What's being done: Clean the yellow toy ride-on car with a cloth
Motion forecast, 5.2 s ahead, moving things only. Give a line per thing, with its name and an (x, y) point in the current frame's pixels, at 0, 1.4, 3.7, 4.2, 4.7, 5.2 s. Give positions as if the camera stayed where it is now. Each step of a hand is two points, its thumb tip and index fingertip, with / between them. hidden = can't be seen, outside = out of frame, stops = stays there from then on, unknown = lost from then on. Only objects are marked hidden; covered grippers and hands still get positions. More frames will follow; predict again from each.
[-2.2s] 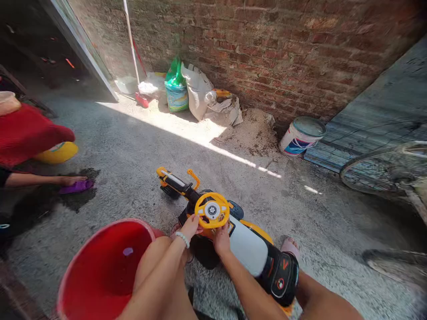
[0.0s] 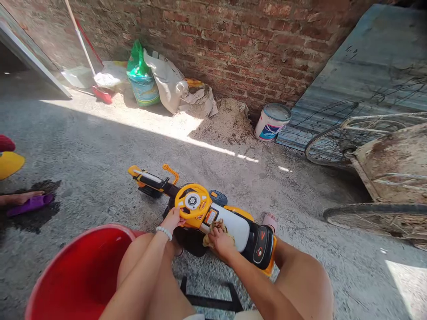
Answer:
yellowish cleaning cloth: hidden (190, 226) (202, 245) (207, 195) (179, 202) (196, 184)
left hand: (179, 207)/(184, 208) (165, 208)/(164, 206) (184, 207)/(184, 205) stops

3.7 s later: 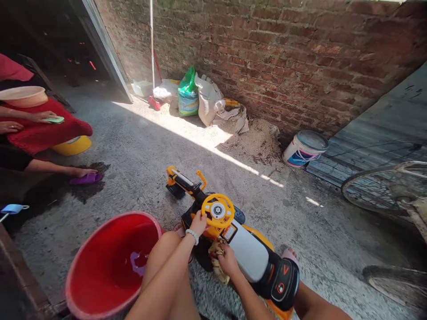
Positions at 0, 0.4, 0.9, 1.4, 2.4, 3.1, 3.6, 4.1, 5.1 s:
yellowish cleaning cloth: (218, 258) (231, 207) (205, 207) (223, 194) (218, 239) (232, 225) (229, 248) (248, 243) (275, 301)
right hand: (221, 249)/(217, 248) (227, 217)/(226, 212) (206, 212)/(205, 211) (225, 198)/(223, 197) (220, 223)/(221, 220) (224, 234)/(227, 227) (241, 252)/(236, 243) (258, 253)/(256, 243) (289, 307)/(293, 293)

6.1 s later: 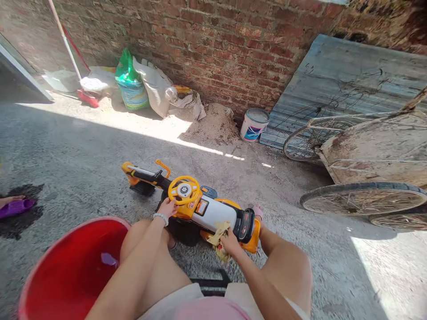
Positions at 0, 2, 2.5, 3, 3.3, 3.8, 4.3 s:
yellowish cleaning cloth: hidden (229, 227) (241, 212) (236, 238) (202, 212) (225, 230) (226, 221)

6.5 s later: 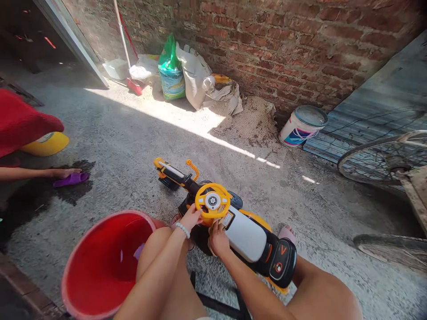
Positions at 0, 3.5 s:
yellowish cleaning cloth: (215, 230) (194, 200)
left hand: (207, 208)/(201, 208) (174, 209)/(169, 205)
right hand: (214, 235)/(214, 222) (182, 209)/(182, 206)

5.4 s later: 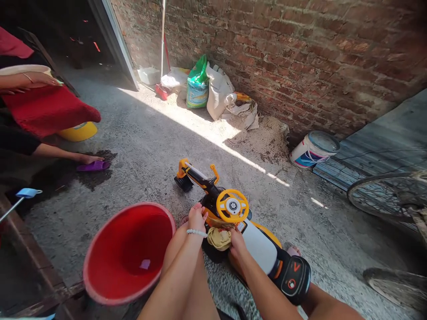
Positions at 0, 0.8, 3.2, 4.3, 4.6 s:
yellowish cleaning cloth: (220, 238) (217, 221) hidden (242, 212) (242, 212)
left hand: (202, 208)/(199, 204) (200, 205)/(197, 200) (229, 209)/(226, 208) (222, 211)/(226, 215) (222, 210)/(226, 215)
right hand: (227, 226)/(225, 220) (198, 222)/(195, 213) unknown

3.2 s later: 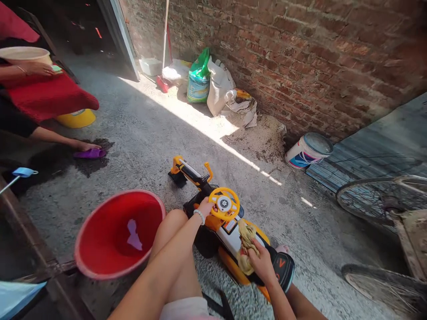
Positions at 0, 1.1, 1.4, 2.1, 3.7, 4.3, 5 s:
yellowish cleaning cloth: hidden (231, 204) (230, 204) (228, 205) (223, 203) (233, 186) (231, 234)

